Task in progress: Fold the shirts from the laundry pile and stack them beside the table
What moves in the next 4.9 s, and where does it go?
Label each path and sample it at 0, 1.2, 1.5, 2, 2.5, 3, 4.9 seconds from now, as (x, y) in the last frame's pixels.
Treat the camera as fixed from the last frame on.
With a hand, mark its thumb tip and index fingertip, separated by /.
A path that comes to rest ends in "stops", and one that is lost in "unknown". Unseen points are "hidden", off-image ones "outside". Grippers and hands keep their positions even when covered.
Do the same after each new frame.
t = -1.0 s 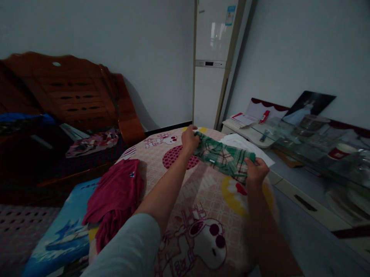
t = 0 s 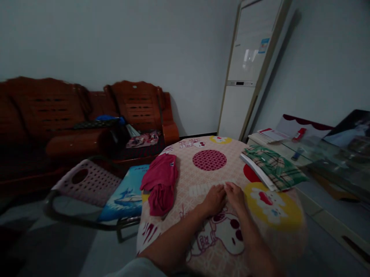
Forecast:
magenta shirt: (161, 181) (159, 177) (160, 176) (185, 191) (193, 189) (189, 187) hidden
left hand: (226, 200)/(229, 191) (176, 192)/(177, 182) (170, 188)/(171, 181) (192, 189)/(195, 184) (176, 187)/(178, 185) (214, 205)/(221, 204) (182, 186)/(186, 177)
right hand: (227, 186)/(224, 183) (218, 200)/(214, 194) (217, 199)/(215, 193) (217, 203)/(213, 195) (228, 198)/(224, 189) (212, 200)/(211, 191) unknown

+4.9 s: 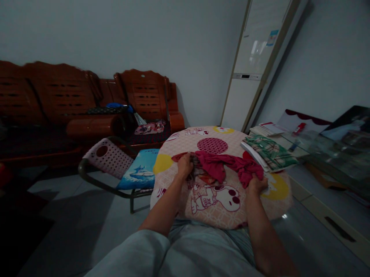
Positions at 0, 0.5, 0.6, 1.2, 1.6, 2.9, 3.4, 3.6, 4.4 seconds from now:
magenta shirt: hidden hidden hidden (221, 163) (217, 165) (215, 150) (217, 145) (218, 139) (209, 170)
red and grey patterned garment: (197, 171) (172, 161) (173, 161) (163, 160) stops
left hand: (189, 163)/(192, 156) (170, 158)/(168, 151) (173, 160)/(170, 151) (172, 156)/(171, 147) (213, 161)/(217, 149) (192, 137)/(195, 139) unknown

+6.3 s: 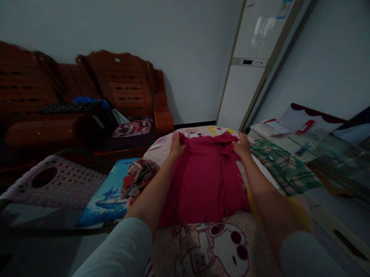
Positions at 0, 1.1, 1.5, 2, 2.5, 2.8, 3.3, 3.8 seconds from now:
magenta shirt: (205, 177) (206, 178) (206, 175) (212, 178) (215, 182) (217, 185) (215, 187) hidden

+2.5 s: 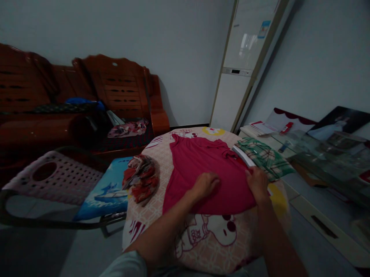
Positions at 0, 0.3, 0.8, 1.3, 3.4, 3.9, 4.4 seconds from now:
magenta shirt: (208, 173) (210, 178) (209, 183) hidden (206, 180) stops
left hand: (218, 181)/(220, 181) (202, 175)/(203, 167) (203, 176)/(205, 167) (205, 176)/(207, 167) (171, 143)/(169, 141) (186, 143)/(186, 135) (185, 138)/(186, 137)
right hand: (247, 172)/(248, 170) (229, 153)/(229, 152) (222, 147)/(224, 146) unknown

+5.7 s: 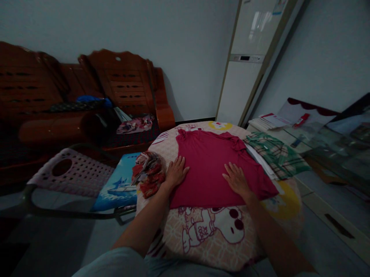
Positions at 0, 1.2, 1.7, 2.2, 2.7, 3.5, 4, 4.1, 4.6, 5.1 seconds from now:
magenta shirt: (213, 169) (219, 168) (222, 166) (230, 168) (231, 169) (230, 169) (229, 168) (229, 168) (228, 166) (225, 168)
left hand: (189, 167)/(185, 158) (179, 160)/(177, 152) unknown
right hand: (224, 174)/(224, 165) (183, 199)/(176, 198) (196, 191)/(193, 190) (227, 193)/(225, 192) (228, 196)/(227, 195) (233, 194)/(232, 193) (223, 191)/(222, 192) (221, 192)/(221, 193) (213, 201)/(210, 200) (254, 179)/(251, 180)

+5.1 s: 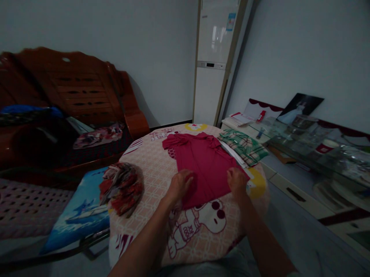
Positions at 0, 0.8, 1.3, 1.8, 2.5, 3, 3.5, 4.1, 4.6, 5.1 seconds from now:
left hand: (192, 177)/(195, 173) (215, 176)/(215, 168) (215, 181)/(219, 175) (218, 187)/(223, 184) (218, 189)/(224, 185) (219, 188)/(224, 183) (220, 189)/(226, 185) (221, 192)/(226, 189) (220, 192)/(221, 190) (218, 189)/(220, 188)
right hand: (229, 172)/(227, 172) (222, 182)/(220, 182) (218, 148)/(218, 146) unknown

